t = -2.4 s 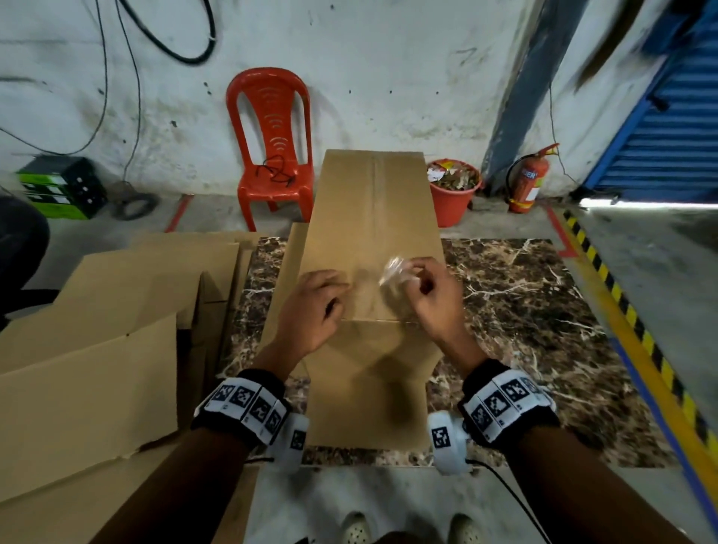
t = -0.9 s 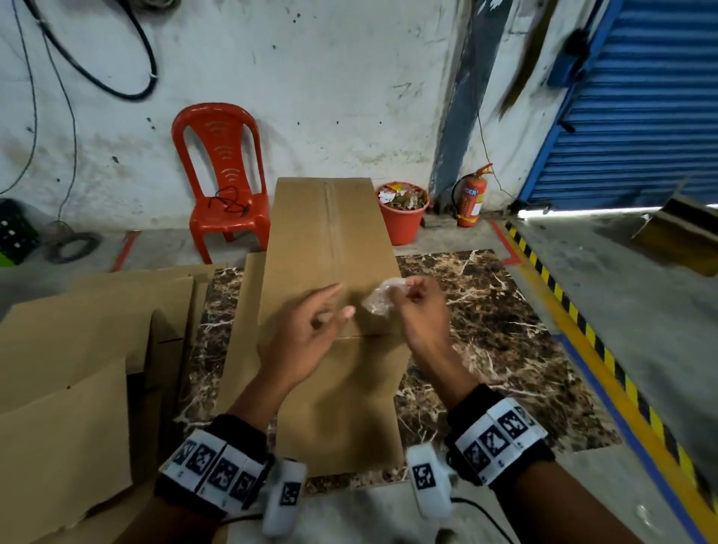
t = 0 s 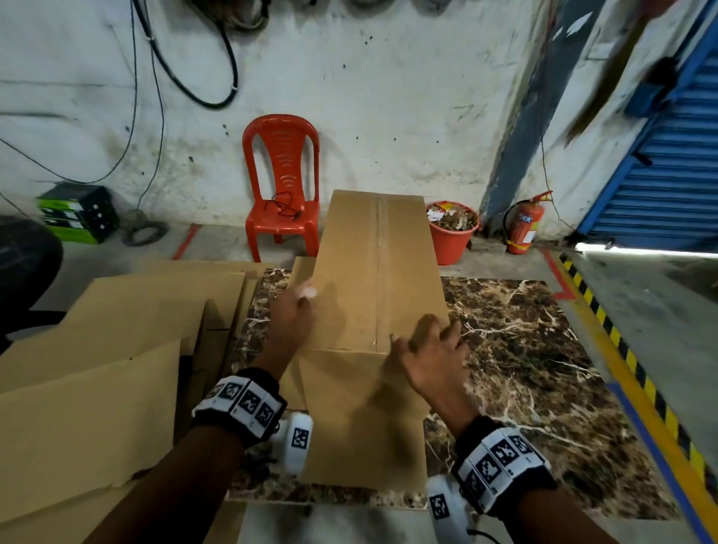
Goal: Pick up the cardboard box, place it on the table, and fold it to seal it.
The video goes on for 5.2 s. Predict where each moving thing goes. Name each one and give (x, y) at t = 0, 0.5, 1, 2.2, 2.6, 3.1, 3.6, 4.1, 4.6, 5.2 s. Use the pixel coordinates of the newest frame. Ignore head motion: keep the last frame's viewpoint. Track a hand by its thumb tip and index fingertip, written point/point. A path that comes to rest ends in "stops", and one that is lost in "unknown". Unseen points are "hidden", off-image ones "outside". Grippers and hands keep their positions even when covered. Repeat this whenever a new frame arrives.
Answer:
brown cardboard box: (374, 303) (419, 307) (429, 294) (493, 319) (490, 314) (457, 299) (465, 304) (466, 308) (468, 307) (472, 305)
small wad of clear tape: (306, 292) (397, 338) hidden hidden hidden hidden hidden hidden hidden hidden
long strip of clear tape: (381, 267) (381, 267) (381, 267) (381, 267) (381, 267) (381, 267) (381, 267) (381, 267) (471, 268) (484, 295)
left hand: (312, 292)/(311, 284) (393, 350)/(405, 330) (358, 240)/(353, 243) (391, 352)/(402, 349) (348, 299)/(345, 296) (346, 290)/(351, 310) (406, 359)/(393, 342) (396, 348)/(395, 348) (395, 328)/(400, 319) (455, 329)/(466, 308)
right hand: (393, 338)/(430, 320) (500, 323)/(512, 316) (403, 349)/(424, 301) (531, 299)/(532, 304) (432, 327)/(427, 308) (432, 369)/(431, 308) (468, 333)/(477, 314) (462, 339)/(479, 314) (462, 343)/(458, 313) (525, 320)/(520, 323)

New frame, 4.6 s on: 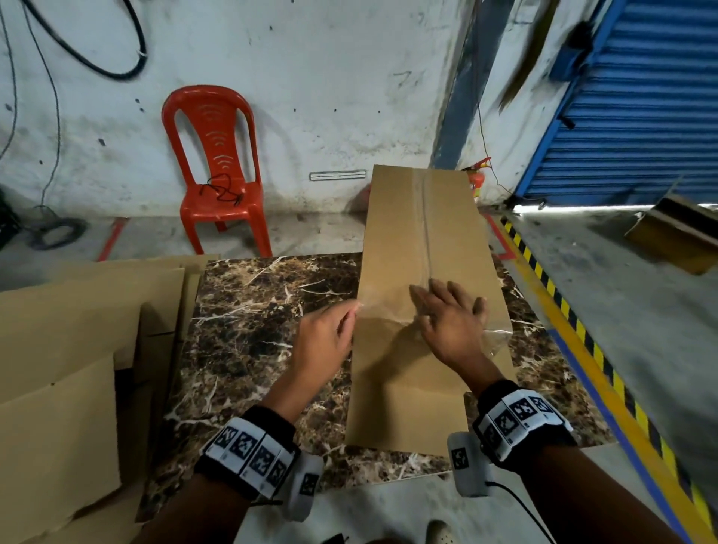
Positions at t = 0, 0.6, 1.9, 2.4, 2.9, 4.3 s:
brown cardboard box: (424, 280) (427, 278) (446, 278) (464, 291) (462, 297) (409, 244)
long strip of clear tape: (424, 241) (430, 268) (476, 248) (483, 231) (428, 260) (390, 206)
left hand: (353, 311)/(358, 301) (414, 304)/(422, 282) (447, 305)/(415, 278) (467, 325)/(434, 308) (441, 305)/(429, 291) (383, 189)/(382, 172)
right hand: (421, 317)/(415, 287) (479, 287)/(474, 291) (531, 306)/(534, 298) (572, 253)/(566, 259) (473, 274)/(453, 263) (409, 210)/(413, 210)

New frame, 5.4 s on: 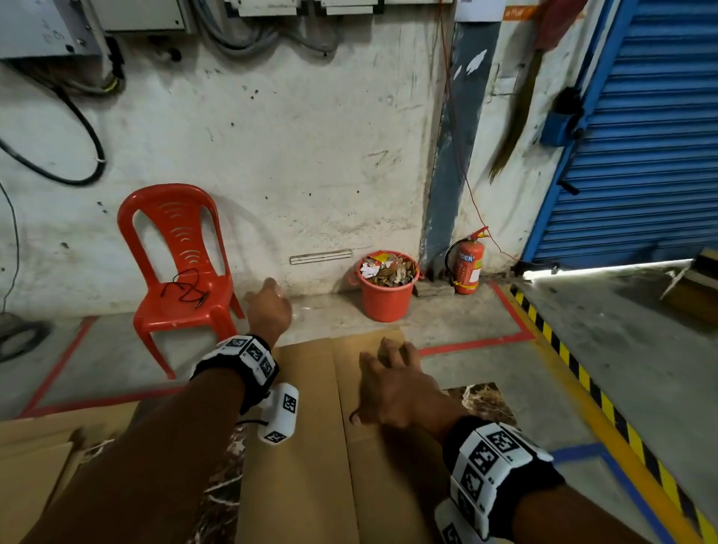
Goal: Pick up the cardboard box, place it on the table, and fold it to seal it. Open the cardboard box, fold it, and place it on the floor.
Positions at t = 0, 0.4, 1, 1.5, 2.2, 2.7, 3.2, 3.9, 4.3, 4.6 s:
brown cardboard box: (342, 437) (341, 445) (377, 402) (377, 402) (377, 402) (377, 402) (377, 402) (377, 402) (377, 402) outside
long strip of clear tape: (288, 322) (281, 304) (322, 481) hidden hidden hidden hidden hidden hidden hidden
left hand: (284, 301)/(277, 290) (281, 290)/(257, 280) (291, 465)/(301, 458) unknown
right hand: (354, 425)/(365, 350) (359, 417)/(362, 358) (352, 477)/(381, 416) unknown

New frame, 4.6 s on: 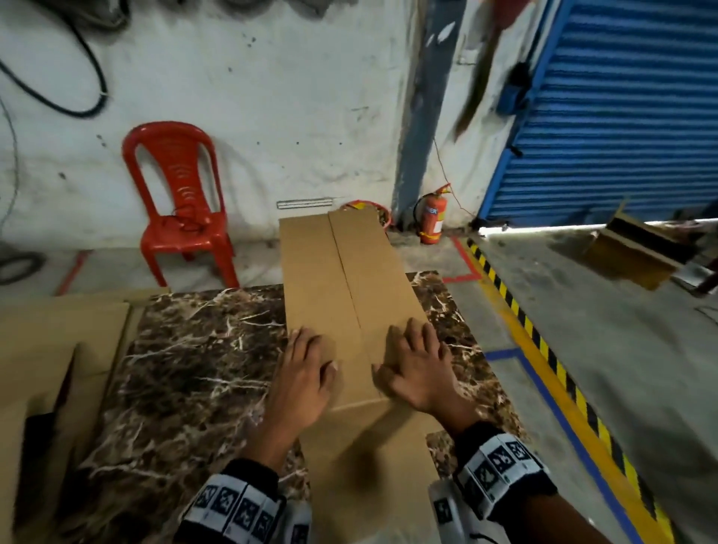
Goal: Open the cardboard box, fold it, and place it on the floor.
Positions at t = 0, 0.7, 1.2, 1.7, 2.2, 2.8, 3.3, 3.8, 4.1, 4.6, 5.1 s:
brown cardboard box: (353, 337) (365, 344) (388, 339) (386, 334) (359, 344) (360, 337) (373, 349) (365, 348) (362, 325) (335, 275) (329, 263)
left hand: (334, 361)/(323, 338) (328, 357)/(318, 335) (374, 365)/(345, 327) (361, 336)/(357, 328) (262, 352)/(278, 359) (309, 339)/(302, 343) (326, 416)/(309, 364) (328, 452)/(309, 378) (300, 326)/(288, 295) (331, 278)/(322, 272) (318, 203)/(317, 178)
right hand: (372, 365)/(393, 326) (393, 399)/(379, 324) (481, 318)/(466, 312) (429, 342)/(460, 323) (426, 338)/(453, 326) (423, 339)/(432, 326) (434, 389)/(420, 348) (421, 417)/(418, 344) (424, 337)/(411, 307) (372, 259)/(379, 248) (377, 260)/(388, 232)

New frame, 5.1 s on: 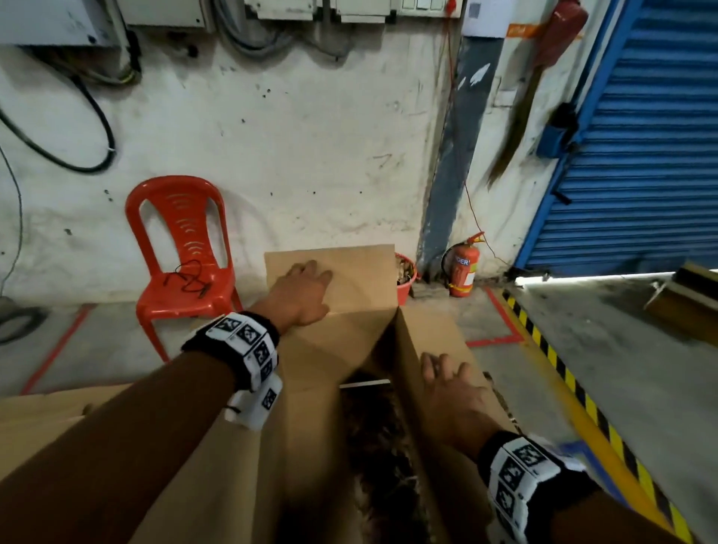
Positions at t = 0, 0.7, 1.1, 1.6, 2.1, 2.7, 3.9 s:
brown cardboard box: (342, 404) (369, 449) outside outside outside outside hidden
left hand: (328, 308)/(327, 269) (344, 367)/(341, 336) outside outside unknown
right hand: (417, 402)/(431, 351) (437, 427)/(446, 382) outside/(627, 532) outside outside outside outside

